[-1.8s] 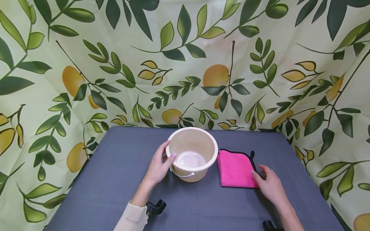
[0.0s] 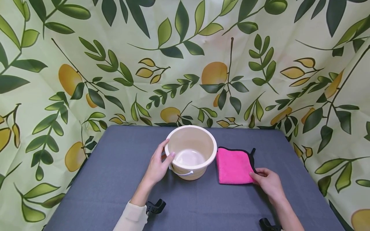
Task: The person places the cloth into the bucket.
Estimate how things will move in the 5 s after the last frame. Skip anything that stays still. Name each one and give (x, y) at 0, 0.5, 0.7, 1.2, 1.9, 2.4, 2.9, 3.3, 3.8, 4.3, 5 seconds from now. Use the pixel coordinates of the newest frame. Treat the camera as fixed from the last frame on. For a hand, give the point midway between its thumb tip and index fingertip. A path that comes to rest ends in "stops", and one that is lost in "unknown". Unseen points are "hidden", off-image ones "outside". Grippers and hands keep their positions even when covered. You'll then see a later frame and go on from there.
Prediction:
pink cloth with black trim: (235, 166) (233, 163) (233, 162) (236, 156) (233, 145) (230, 137) (217, 132) (203, 131) (194, 139) (188, 143) (188, 146)
right hand: (255, 174) (252, 164) (251, 160) (252, 153) (251, 139) (249, 129) (235, 124) (220, 121) (208, 128) (199, 135) (193, 140)

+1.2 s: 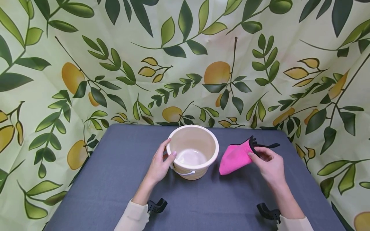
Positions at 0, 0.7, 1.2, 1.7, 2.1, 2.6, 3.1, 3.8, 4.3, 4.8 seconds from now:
pink cloth with black trim: (238, 157) (236, 145) (233, 137) (220, 132) (206, 131) (196, 139) (190, 143) (190, 145) (191, 151) (191, 151)
right hand: (254, 153) (253, 140) (252, 129) (238, 124) (223, 121) (210, 128) (201, 134) (196, 140) (197, 141) (206, 140)

